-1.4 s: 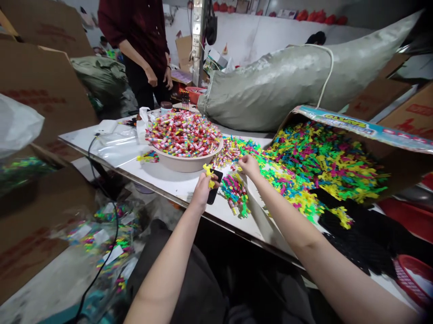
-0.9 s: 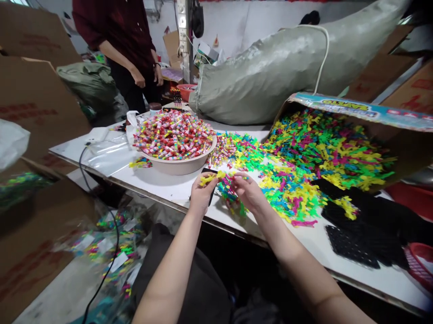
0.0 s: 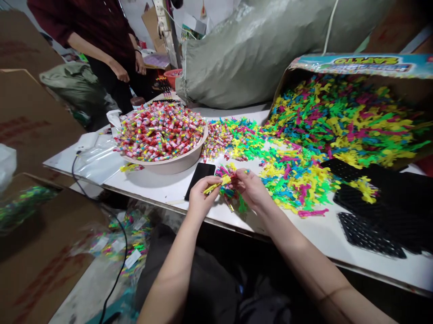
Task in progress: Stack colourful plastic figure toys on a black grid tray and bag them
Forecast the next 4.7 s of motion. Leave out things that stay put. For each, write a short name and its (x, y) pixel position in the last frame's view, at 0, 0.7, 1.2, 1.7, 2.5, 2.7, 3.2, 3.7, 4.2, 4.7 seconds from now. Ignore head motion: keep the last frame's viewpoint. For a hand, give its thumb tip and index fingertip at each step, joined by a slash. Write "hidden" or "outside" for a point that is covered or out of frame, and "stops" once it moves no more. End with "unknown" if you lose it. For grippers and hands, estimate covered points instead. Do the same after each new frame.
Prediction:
green plastic figure: hidden hidden hidden hidden hidden (204, 264) (182, 251) (200, 249) (198, 249) (197, 254)
left hand: (219, 186)/(220, 183) (220, 192)/(223, 190) (218, 187)/(218, 171) (201, 183)/(196, 169) (225, 239)/(219, 219) (232, 274)/(217, 231) (183, 258)/(193, 250) (204, 259)/(211, 255) (206, 256)/(206, 250) (206, 262)/(203, 254)
right hand: (237, 171)/(235, 175) (234, 175)/(234, 180) (238, 171)/(237, 172) (258, 180)/(259, 163) (280, 194)/(277, 192) (208, 294)/(202, 287) (263, 207)/(258, 197) (218, 252)/(215, 233) (240, 241)/(234, 233) (287, 220)/(282, 202)

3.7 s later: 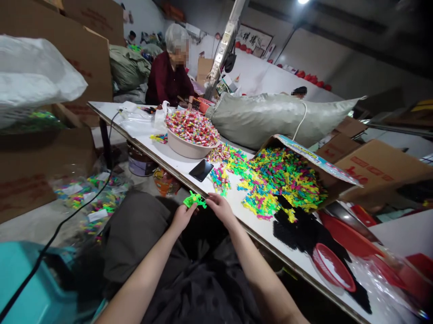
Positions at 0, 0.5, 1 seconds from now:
right hand: (208, 200)/(208, 194) (222, 201)/(219, 198) (249, 203)/(249, 195)

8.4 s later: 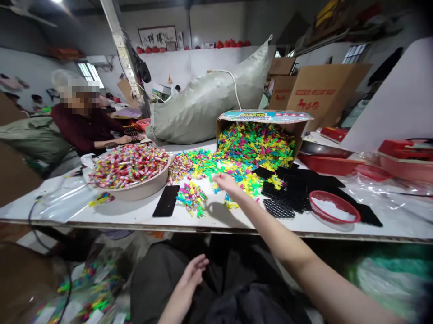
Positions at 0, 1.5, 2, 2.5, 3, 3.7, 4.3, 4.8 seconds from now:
green plastic figure: hidden (203, 264) (198, 270) (194, 271) (195, 266) (197, 269) (200, 239) (205, 196)
striped candy tube: hidden (237, 264) (229, 268) (222, 272) (228, 270) (229, 271) (225, 239) (217, 219)
left hand: (198, 262)/(203, 254) (203, 295)/(197, 287) (188, 311)/(184, 314) (182, 311)/(177, 313) (190, 308)/(182, 305) (195, 307)/(194, 301) (198, 252)/(195, 237) (198, 219)/(202, 219)

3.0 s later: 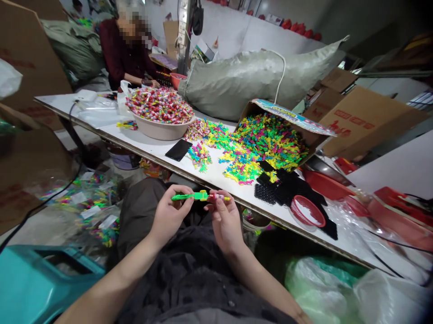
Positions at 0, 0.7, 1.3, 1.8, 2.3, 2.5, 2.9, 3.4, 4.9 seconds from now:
green plastic figure: (191, 195) (192, 198) (198, 185) (211, 160) stops
striped candy tube: (219, 197) (219, 199) (221, 187) (217, 177) (214, 170) stops
left hand: (193, 198)/(188, 195) (196, 199)/(194, 198) (201, 181)/(201, 174) (204, 169)/(206, 170) (185, 130)/(190, 134) (177, 125)/(183, 129) (174, 124)/(180, 128) (177, 125)/(183, 129) (145, 163)/(145, 167)
right hand: (218, 199)/(218, 193) (215, 199)/(215, 196) (218, 184)/(217, 182) (218, 160)/(220, 162) (211, 142)/(210, 143) (216, 134)/(215, 133) (214, 133)/(216, 133) (215, 143)/(218, 147) (223, 135)/(224, 134)

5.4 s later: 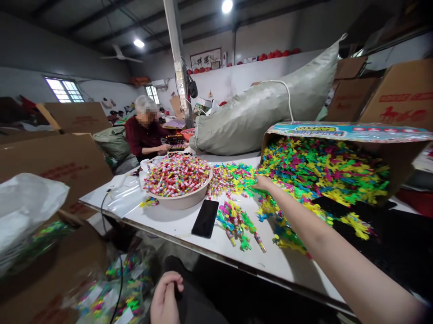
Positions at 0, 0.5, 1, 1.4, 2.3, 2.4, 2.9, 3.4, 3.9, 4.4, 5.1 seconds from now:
green plastic figure with blue tip: hidden hidden (221, 188) (232, 176) (239, 169) (236, 170) (242, 172) (242, 174) stops
striped candy tube: hidden hidden hidden hidden (262, 164) (260, 164) (264, 161) (269, 163) (271, 165) (269, 165) (265, 166)
left hand: (174, 277)/(177, 280) (182, 264)/(183, 266) (222, 185)/(227, 179) (241, 172)/(240, 171) (244, 173)/(239, 170) (242, 175)/(236, 172) (240, 178)/(240, 171) (241, 177)/(239, 174) (242, 177)/(239, 176) stops
right hand: (254, 187)/(255, 181) (261, 166)/(261, 168) (231, 194)/(237, 201) (281, 166)/(268, 174) (255, 159)/(256, 162) (253, 161)/(255, 162) (262, 158)/(261, 162) (261, 165)/(263, 165) (261, 170)/(271, 162) (260, 170)/(273, 164) (257, 172)/(267, 166)

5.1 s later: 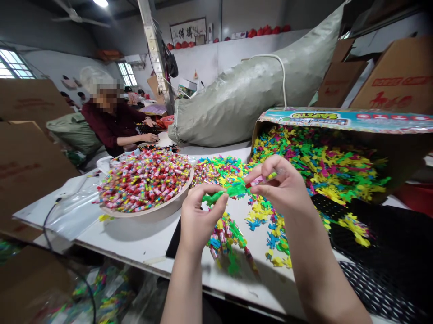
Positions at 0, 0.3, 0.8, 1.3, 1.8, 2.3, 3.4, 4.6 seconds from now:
striped candy tube: (262, 179) (255, 185) (240, 173) (234, 175) (235, 177) (241, 169) hidden hidden
left hand: (224, 194)/(223, 193) (232, 201)/(231, 191) (229, 194)/(230, 201) (226, 195)/(227, 202) (229, 196)/(233, 201) (221, 190)/(221, 185) (180, 187)/(183, 184) (174, 190)/(174, 188)
right hand: (250, 190)/(264, 177) (250, 194)/(260, 188) (234, 177)/(233, 172) (229, 179)/(229, 178) (230, 182)/(230, 182) (236, 172)/(234, 163) (231, 195)/(235, 192) (227, 189)/(227, 190)

